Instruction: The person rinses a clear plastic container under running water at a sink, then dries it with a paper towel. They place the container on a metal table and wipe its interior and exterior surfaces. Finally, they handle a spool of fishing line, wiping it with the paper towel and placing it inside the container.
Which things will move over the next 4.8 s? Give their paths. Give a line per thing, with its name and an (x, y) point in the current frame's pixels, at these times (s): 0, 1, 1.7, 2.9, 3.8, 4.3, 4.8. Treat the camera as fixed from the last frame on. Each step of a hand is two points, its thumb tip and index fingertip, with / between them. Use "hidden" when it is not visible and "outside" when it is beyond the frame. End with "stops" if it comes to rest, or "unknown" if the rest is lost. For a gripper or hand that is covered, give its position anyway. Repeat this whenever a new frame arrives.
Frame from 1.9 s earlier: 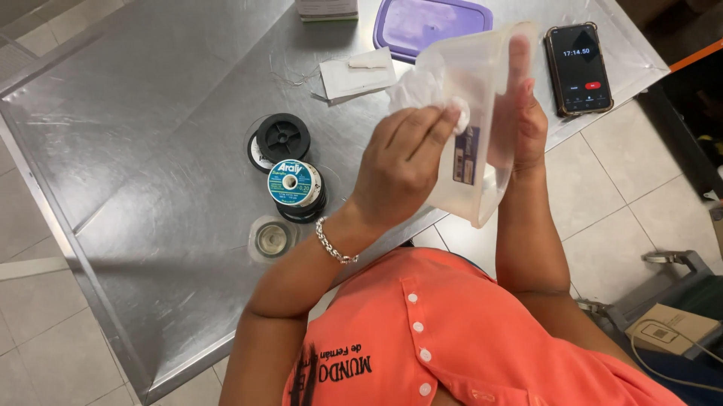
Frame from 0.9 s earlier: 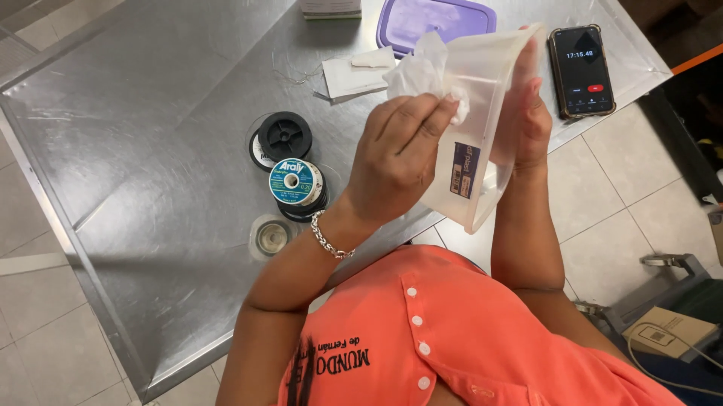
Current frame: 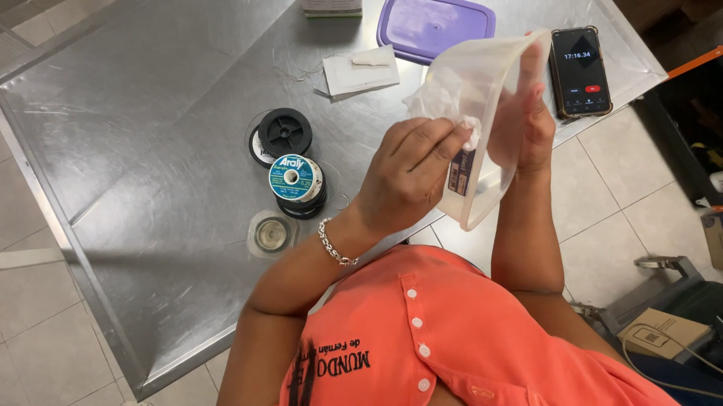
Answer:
clear plastic container: (486, 122) (513, 88) (491, 75) (425, 126) stops
crumpled white paper towel: (445, 109) (412, 147) (395, 134) (305, 134) (348, 150) (374, 118) (361, 145)
white fishing line spool with blue Araty label: (293, 177) (293, 177) (293, 177) hidden (306, 170) (355, 158) (373, 132)
left hand: (442, 142)/(467, 129) (411, 167)/(425, 158) (374, 130)/(384, 133) (299, 146)/(297, 137) (335, 192)/(286, 154) (370, 182)/(330, 133) (374, 169)/(360, 110)
right hand: (540, 86)/(529, 42) (585, 64)/(582, 25) (545, 79)/(595, 37) (439, 100)/(476, 49) (357, 160)/(355, 125) (381, 126)/(387, 110) (374, 147)/(363, 157)

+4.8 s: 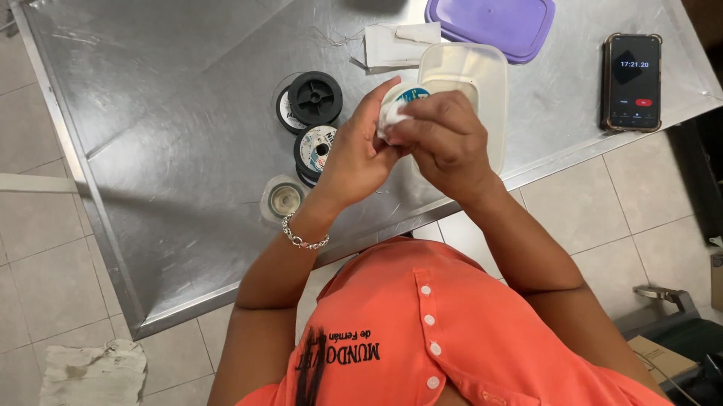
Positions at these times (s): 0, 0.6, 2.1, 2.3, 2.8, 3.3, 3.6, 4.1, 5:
crumpled white paper towel: (394, 117) (420, 76) (461, 152) (493, 138) (507, 98) (416, 150) (416, 158) (448, 144) (485, 142)
white fishing line spool with blue Araty label: (408, 106) (399, 90) (390, 43) (410, 78) (435, 114) (414, 98) (416, 95) (397, 95) (462, 109)
left hand: (401, 146)/(398, 80) (399, 107)/(397, 66) (370, 51)/(380, 31) (396, 71)/(396, 66) (435, 130)/(444, 94) (413, 132)/(425, 63) (403, 95)/(413, 61) (379, 85)/(389, 66) (396, 130)/(399, 127)
right hand: (407, 121)/(394, 130) (423, 91)/(418, 82) (435, 124)/(435, 135) (474, 113)/(473, 119) (488, 78)/(495, 80) (406, 120)/(410, 125) (407, 128)/(414, 128) (447, 113)/(452, 119) (477, 112)/(477, 82)

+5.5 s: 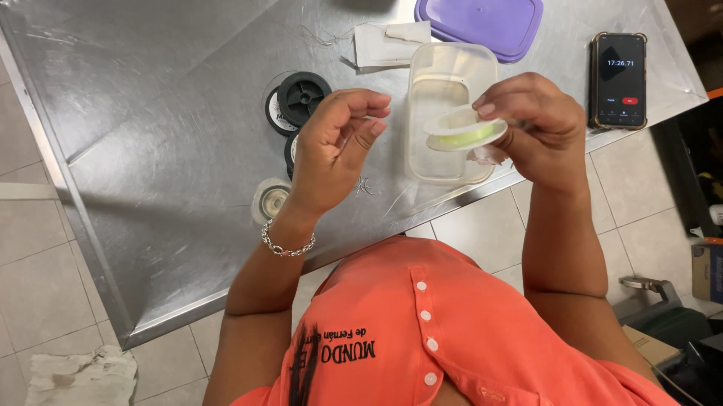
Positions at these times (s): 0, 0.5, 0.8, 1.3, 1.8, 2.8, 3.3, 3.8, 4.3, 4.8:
crumpled white paper towel: (488, 152) (468, 156) (458, 161) (453, 164) (468, 162) (491, 145) (486, 147) (479, 138) (469, 160) (489, 175)
white fishing line spool with blue Araty label: (465, 130) (444, 124) (440, 122) (431, 128) (441, 134) (476, 106) (467, 108) (465, 93) (452, 105) (455, 134)
left hand: (380, 122)/(384, 104) (444, 161)/(443, 152) (446, 174)/(431, 155) (430, 150)/(422, 153) (397, 134)/(383, 146) (428, 124)/(426, 133) (438, 120)/(443, 127) (429, 130)/(431, 124) (439, 145)/(427, 119) (407, 117)/(392, 123)
right hand: (491, 125)/(485, 115) (456, 129)/(455, 122) (446, 134)/(442, 124) (437, 144)/(435, 125) (446, 145)/(450, 120) (497, 96)/(481, 83) (488, 93)/(459, 93) (483, 77)/(476, 98) (472, 110)/(441, 67) (482, 171)/(440, 100)

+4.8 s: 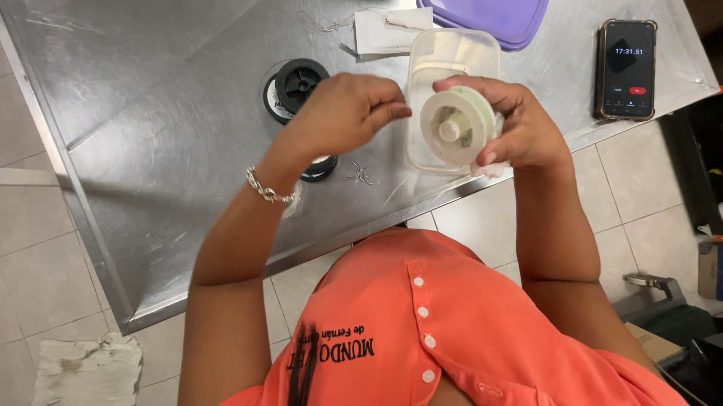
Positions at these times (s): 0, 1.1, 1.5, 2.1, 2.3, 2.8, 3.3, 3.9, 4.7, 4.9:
crumpled white paper towel: (490, 167) (433, 154) (446, 143) (406, 116) (414, 109) (429, 99) (405, 92) (422, 147) (546, 15) (540, 28)
white fishing line spool with blue Araty label: (456, 125) (457, 104) (427, 95) (419, 93) (418, 85) (408, 88) (408, 80) (430, 81) (443, 82) (444, 82)
left hand: (409, 108)/(393, 114) (418, 119)/(425, 128) (389, 92)/(402, 99) (389, 96)/(390, 98) (396, 108)/(393, 99) (385, 100)/(383, 101) (388, 94)/(384, 95) (408, 88)/(410, 85) (484, 137)/(470, 96) (477, 184)/(484, 108)
right hand: (483, 163)/(443, 90) (428, 149)/(494, 81) (451, 140)/(479, 88) (417, 105)/(407, 110) (423, 104)/(430, 109) (442, 74)/(443, 65) (410, 97)/(410, 94) (432, 116)/(439, 117) outside (475, 5)/(460, 17)

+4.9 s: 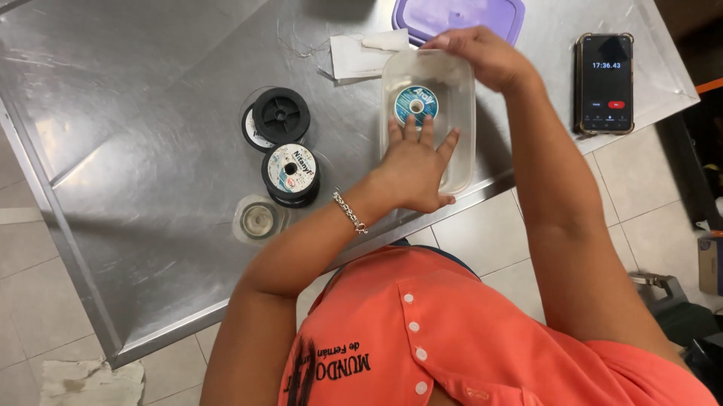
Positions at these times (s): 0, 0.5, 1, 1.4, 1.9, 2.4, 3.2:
clear plastic container: (428, 122) (427, 120) (433, 116) (427, 110) (406, 122) stops
crumpled white paper towel: (505, 54) (495, 80) (466, 102) (442, 120) (303, 157) (293, 186) (277, 136)
white fishing line spool with blue Araty label: (416, 107) (415, 107) (410, 105) (408, 105) (386, 120) stops
black fishing line spool with white Nitanyl label: (290, 169) (290, 169) (290, 169) (290, 169) (291, 168) (258, 173) (280, 156)
left hand: (454, 207)/(457, 131) (450, 199)/(449, 146) (460, 192)/(428, 166) (466, 203)/(429, 151) (321, 197)/(246, 163) (240, 183)/(239, 138) (243, 136)/(271, 112)
right hand: (441, 33)/(428, 43) (490, 38)/(486, 63) (446, 96)/(449, 101) (449, 104)/(443, 109) (324, 158)/(311, 142) (303, 183)/(292, 172) (278, 148)/(281, 150)

